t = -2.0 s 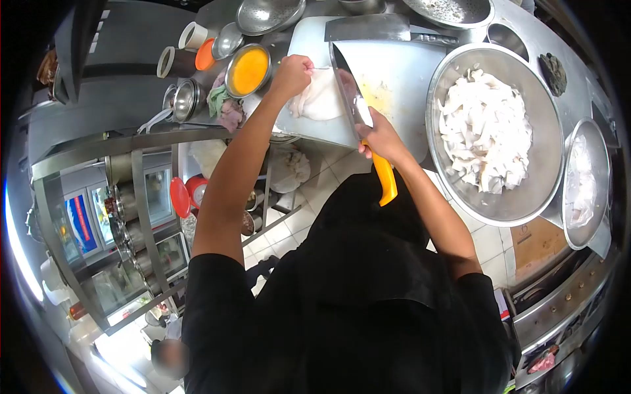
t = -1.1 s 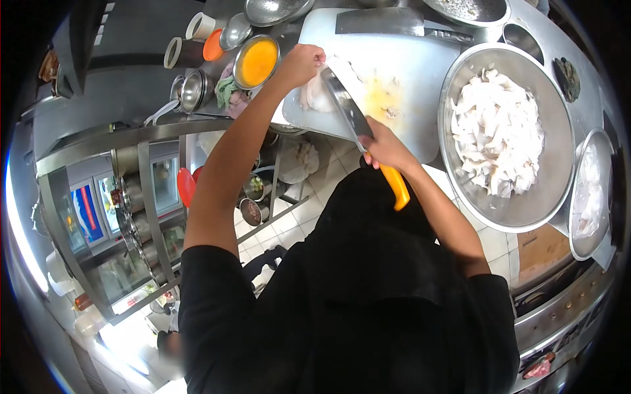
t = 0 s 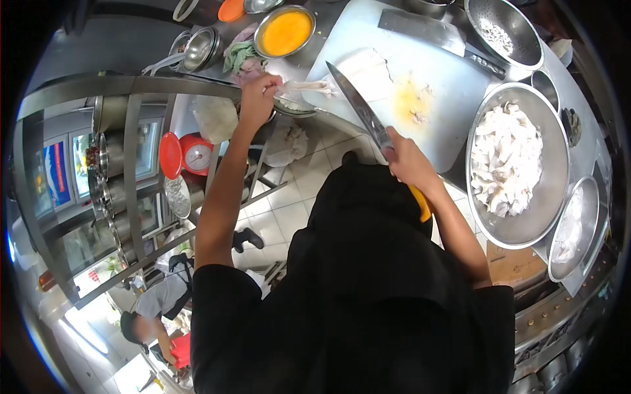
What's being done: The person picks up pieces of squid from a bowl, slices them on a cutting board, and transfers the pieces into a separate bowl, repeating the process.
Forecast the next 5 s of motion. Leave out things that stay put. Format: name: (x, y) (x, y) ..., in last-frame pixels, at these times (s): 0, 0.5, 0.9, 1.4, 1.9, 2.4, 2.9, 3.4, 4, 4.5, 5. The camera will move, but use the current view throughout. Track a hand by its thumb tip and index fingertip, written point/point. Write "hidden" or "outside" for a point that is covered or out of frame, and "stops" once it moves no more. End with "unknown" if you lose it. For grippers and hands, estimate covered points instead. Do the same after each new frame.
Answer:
long knife with yellow handle: (379, 132) (330, 102) (358, 165) (384, 168) (371, 147) (446, 187) (447, 166) (440, 144) (413, 98) (430, 158) (433, 172)
thin pinkish squid flap: (304, 88) (289, 100) (264, 95) (300, 67) (322, 41) (401, 85) (405, 86) (398, 82) stops
left hand: (274, 84)/(279, 80) (274, 102)/(278, 97) (249, 90)/(251, 84) (291, 48)/(301, 43) (303, 19)/(316, 4) (378, 76)/(396, 65) (389, 71)/(404, 74) (386, 84)/(400, 79) (383, 81)/(393, 75) (388, 83)/(395, 78) (376, 86)/(384, 83)
right hand: (387, 149)/(386, 136) (342, 117)/(343, 106) (363, 186)/(370, 174) (380, 186)/(387, 174) (377, 162)/(375, 149) (441, 206)/(450, 194) (438, 185)/(453, 174) (440, 165)/(450, 152) (426, 122)/(424, 108) (438, 192)/(443, 173) (438, 197)/(443, 185)

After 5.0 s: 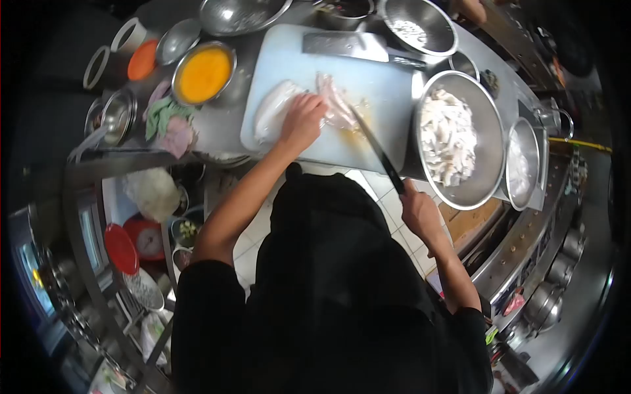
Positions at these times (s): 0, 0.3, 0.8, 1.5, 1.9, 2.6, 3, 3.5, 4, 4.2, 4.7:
long knife with yellow handle: (392, 176) (380, 154) (376, 144) (375, 134) (371, 137) (378, 121) (363, 122) (393, 166) (409, 184) (413, 186) (389, 167)
thin pinkish squid flap: (335, 106) (331, 110) (333, 111) (337, 108) (336, 109) (335, 104) (336, 104) (346, 121) (345, 115) (345, 116) (337, 95)
left hand: (317, 114)/(324, 108) (318, 111)/(325, 108) (314, 114)/(323, 112) (320, 113)/(333, 104) (321, 114)/(328, 99) (320, 112)/(326, 98) (319, 110)/(330, 99) (334, 123)/(345, 113) (332, 135)/(341, 136) (322, 142)/(330, 139) (326, 126)/(337, 122)
right hand: (404, 196)/(405, 184) (392, 168)/(393, 157) (391, 158)/(387, 146) (389, 152)/(387, 141) (384, 152)/(383, 143) (388, 136)/(388, 124) (383, 140)/(379, 129) (408, 188)/(408, 177) (430, 206)/(425, 194) (429, 206)/(427, 196) (402, 189)/(405, 177)

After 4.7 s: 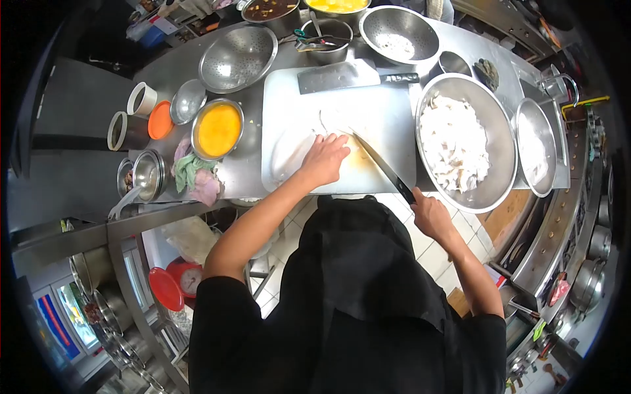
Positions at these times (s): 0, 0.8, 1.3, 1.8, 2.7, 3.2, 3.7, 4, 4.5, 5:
long knife with yellow handle: (400, 186) (396, 190) (362, 158) (426, 196) (523, 208) (510, 196) (491, 197) (510, 201) (448, 207) (390, 193)
large white squid body: (289, 152) (289, 152) (289, 152) (289, 152) (289, 152) (289, 152) (289, 152) (289, 152) (302, 153) (314, 159)
thin pinkish squid flap: (337, 130) (339, 126) (341, 124) (359, 124) (457, 86) (472, 127) (489, 131) hidden hidden hidden
left hand: (334, 160)/(343, 154) (322, 153)/(326, 146) (310, 156)/(311, 151) (346, 124)/(353, 116) (460, 83)/(463, 82) (476, 132)/(474, 125) (498, 123)/(492, 112) (475, 130)/(461, 82) (287, 154)/(276, 139) (311, 156)/(308, 149)
right hand: (416, 205)/(417, 193) (410, 205)/(407, 192) (376, 172)/(374, 161) (426, 219)/(435, 210) (524, 225)/(523, 214) (516, 211)/(509, 194) (499, 206)/(486, 187) (511, 217)/(507, 200) (446, 229)/(450, 204) (398, 214)/(397, 194)

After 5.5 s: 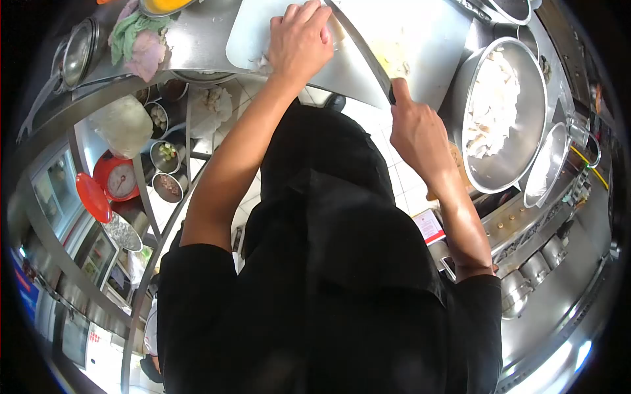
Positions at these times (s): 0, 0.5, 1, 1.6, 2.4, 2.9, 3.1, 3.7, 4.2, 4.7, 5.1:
long knife with yellow handle: (382, 77) (402, 136) (357, 44) (421, 142) (381, 152) (419, 133) (438, 124) (337, 53) (401, 96) (328, 48) (391, 120)
large white squid body: (320, 41) (310, 43) (305, 42) (296, 43) (292, 38) (284, 40) (287, 39) (292, 40) (278, 45) (283, 45) (276, 45)
left hand: (324, 26)/(327, 12) (318, 26)/(320, 14) (313, 28)/(316, 17) (299, 32)/(302, 22) (300, 26)/(297, 21) (293, 25)/(288, 20) (296, 25)/(293, 17) (299, 29)/(299, 18) (287, 28)/(282, 21) (289, 30)/(287, 22) (282, 31)/(280, 23)
right hand: (403, 111)/(396, 88) (411, 161)/(416, 146) (390, 70)/(380, 54) (430, 168)/(435, 150) (394, 173)/(394, 161) (428, 160)/(432, 144) (437, 157)/(442, 148) (353, 79)/(358, 67) (407, 128)/(414, 113) (357, 78)/(351, 64) (406, 144)/(409, 129)

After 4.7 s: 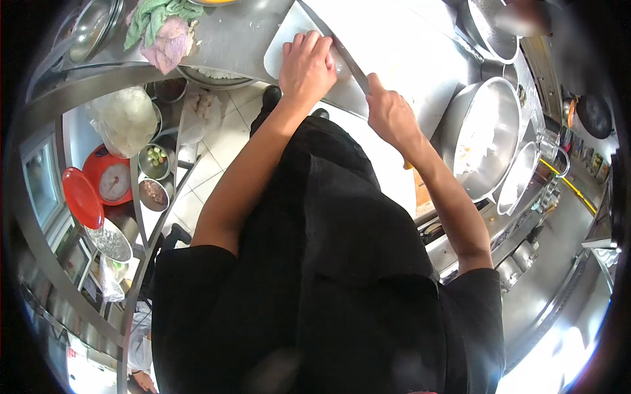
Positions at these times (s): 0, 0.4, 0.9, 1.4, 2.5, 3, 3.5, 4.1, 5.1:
long knife with yellow handle: (358, 75) (397, 141) (366, 131) (369, 149) (360, 71) (389, 107) (355, 80) (441, 149) (508, 202)
large white squid body: (321, 65) (318, 64) (316, 63) (317, 70) (336, 58) (332, 55) (328, 63) (384, 50) (505, 143)
left hand: (328, 52)/(329, 45) (323, 52)/(324, 44) (324, 53)/(330, 46) (325, 58)/(323, 47) (337, 49)/(340, 37) (327, 53)/(328, 44) (327, 57)/(331, 43) (371, 61)/(415, 53) (502, 146)/(514, 122)
right hand: (379, 105)/(376, 92) (408, 162)/(411, 150) (367, 152)/(375, 139) (375, 168)/(379, 156) (373, 98)/(377, 87) (403, 134)/(406, 120) (369, 104)/(370, 91) (430, 170)/(431, 164) (496, 213)/(502, 200)

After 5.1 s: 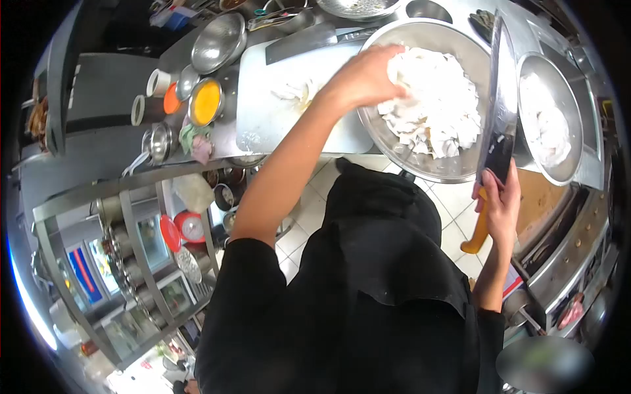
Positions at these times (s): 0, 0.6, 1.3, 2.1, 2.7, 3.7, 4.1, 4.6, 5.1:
long knife with yellow handle: (498, 143) (476, 177) (483, 159) (579, 192) (580, 156) (315, 141) (292, 117) (296, 133) (296, 107)
bunch of white squid strips: (296, 95) (313, 108) (307, 105) hidden hidden hidden hidden hidden hidden
small white squid piece: hidden hidden hidden (524, 115) (526, 67) (275, 116) (278, 116) (271, 119) (269, 122)
left hand: (392, 82)/(389, 48) (313, 84)/(305, 76) (301, 106)/(300, 96) (523, 117)/(518, 106) (529, 64)/(523, 51) (276, 109)/(273, 102) (277, 109)/(275, 106) (270, 115)/(267, 108) (267, 121)/(262, 113)
right hand: (483, 170)/(493, 148) (470, 206)/(478, 190) (484, 185)/(489, 166) (577, 214)/(578, 203) (575, 185)/(578, 166) (329, 160)/(328, 147) (305, 128)/(301, 120) (311, 149)/(306, 139) (304, 120)/(303, 112)

